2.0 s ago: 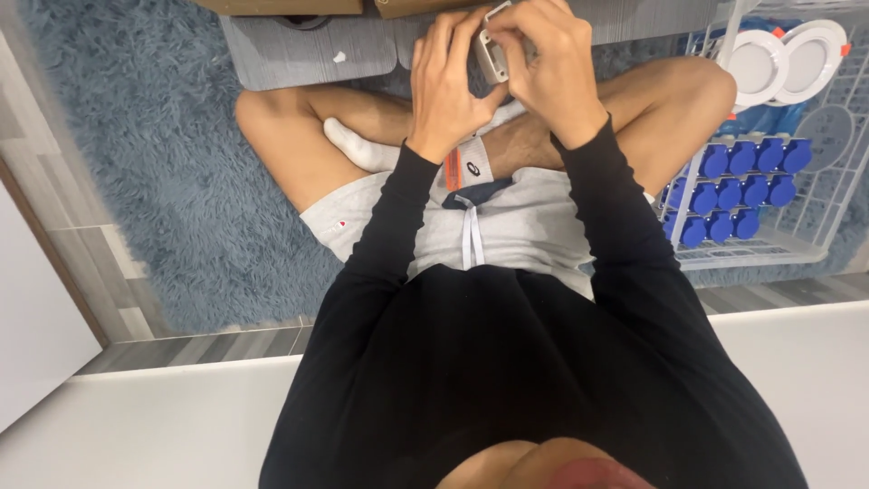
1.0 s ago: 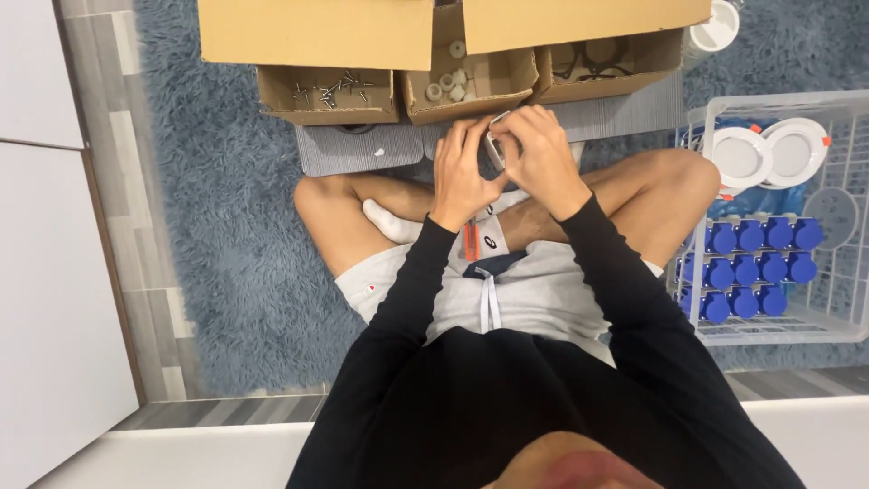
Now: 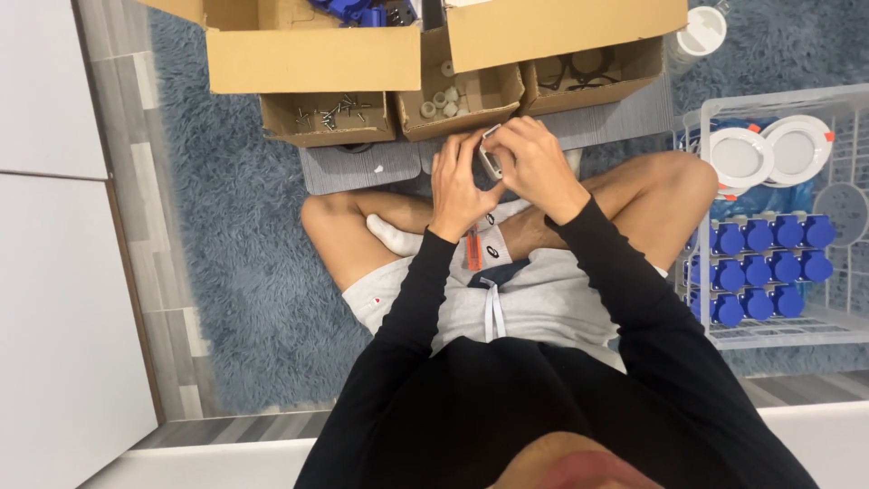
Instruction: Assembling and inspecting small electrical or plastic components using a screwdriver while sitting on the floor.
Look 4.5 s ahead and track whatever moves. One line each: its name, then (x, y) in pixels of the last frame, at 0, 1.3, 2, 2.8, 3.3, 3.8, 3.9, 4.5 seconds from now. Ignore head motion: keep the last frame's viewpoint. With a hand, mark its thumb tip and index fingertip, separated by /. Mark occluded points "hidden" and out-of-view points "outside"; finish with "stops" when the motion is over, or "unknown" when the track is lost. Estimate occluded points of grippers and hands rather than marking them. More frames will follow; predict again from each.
white plastic socket housing: (492, 153) (494, 153) (496, 158) (492, 75) (484, 142) stops
right hand: (495, 142)/(490, 153) (498, 145)/(494, 153) (513, 162)/(506, 165) (509, 56)/(518, 57) (488, 127)/(481, 121) (495, 130)/(489, 127) stops

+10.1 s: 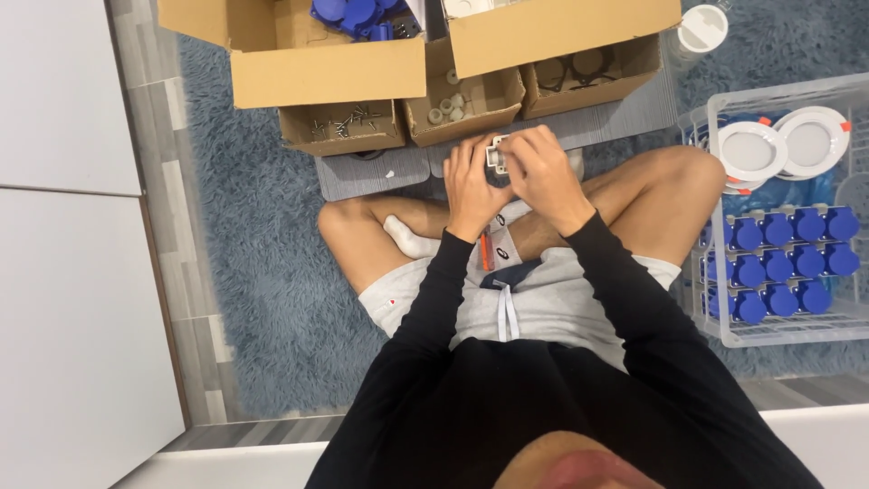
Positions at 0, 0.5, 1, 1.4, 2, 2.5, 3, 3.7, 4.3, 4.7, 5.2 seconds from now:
white plastic socket housing: (497, 158) (496, 159) (485, 182) (472, 205) (490, 217) (488, 229) (492, 230) stops
left hand: (523, 175)/(498, 136) (525, 180)/(498, 136) (502, 204)/(481, 158) (488, 230)/(461, 180) (498, 242)/(481, 200) (490, 243)/(488, 205) (478, 238)/(481, 203) (490, 247)/(483, 204) (495, 252)/(487, 207) (497, 254)/(489, 215) (495, 253)/(489, 215)
right hand: (511, 149)/(504, 153) (508, 147)/(502, 147) (537, 146)/(534, 146) (530, 147)/(527, 148) (496, 227)/(496, 182) (491, 259)/(495, 202) (499, 253)/(496, 220) (500, 252)/(510, 195) (504, 245)/(507, 203) (502, 245)/(504, 201) (502, 253)/(503, 203)

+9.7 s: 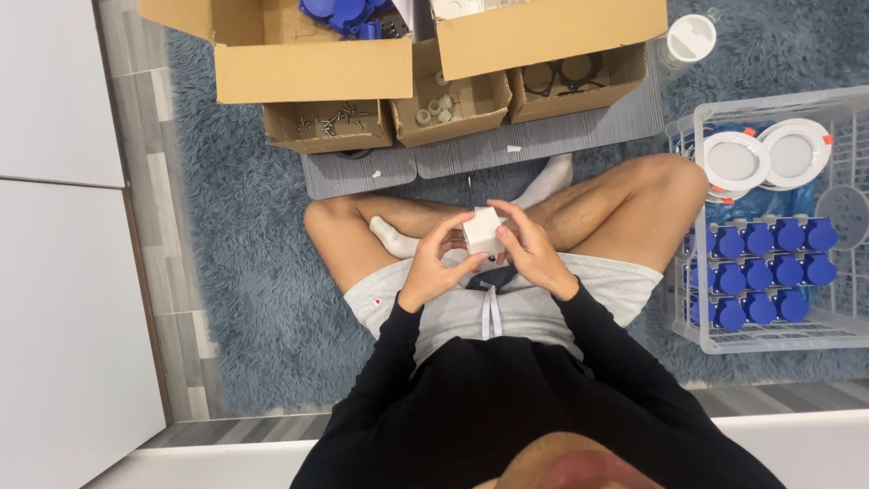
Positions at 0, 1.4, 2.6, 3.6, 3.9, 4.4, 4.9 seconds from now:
right hand: (499, 232)/(491, 207) (487, 249)/(483, 207) (488, 240)/(487, 207) (499, 235)/(490, 209) (493, 247)/(492, 206) (492, 240)/(488, 209) (495, 237)/(492, 202)

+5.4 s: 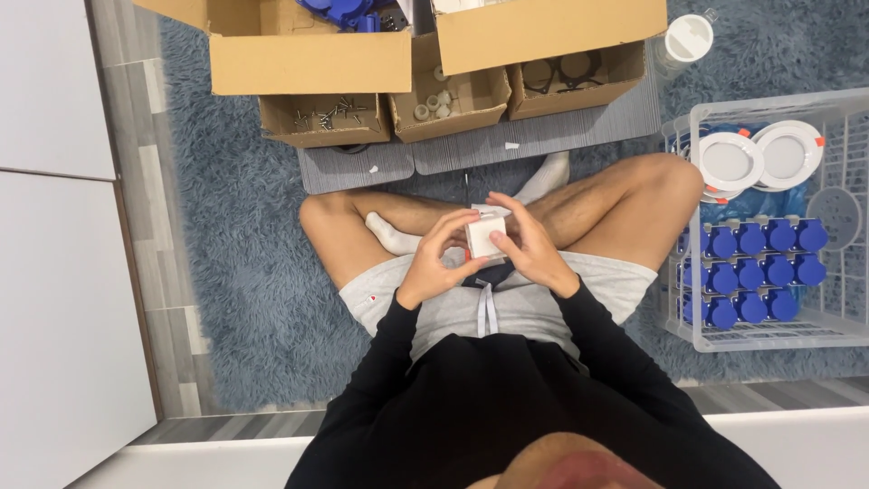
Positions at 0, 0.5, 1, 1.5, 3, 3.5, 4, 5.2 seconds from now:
left hand: (487, 262)/(477, 214) (470, 241)/(468, 207) (485, 255)/(472, 210) (472, 241)/(467, 206) stops
right hand: (489, 237)/(487, 197) (481, 251)/(481, 203) (489, 236)/(485, 204) (479, 255)/(477, 208) (486, 246)/(486, 200) stops

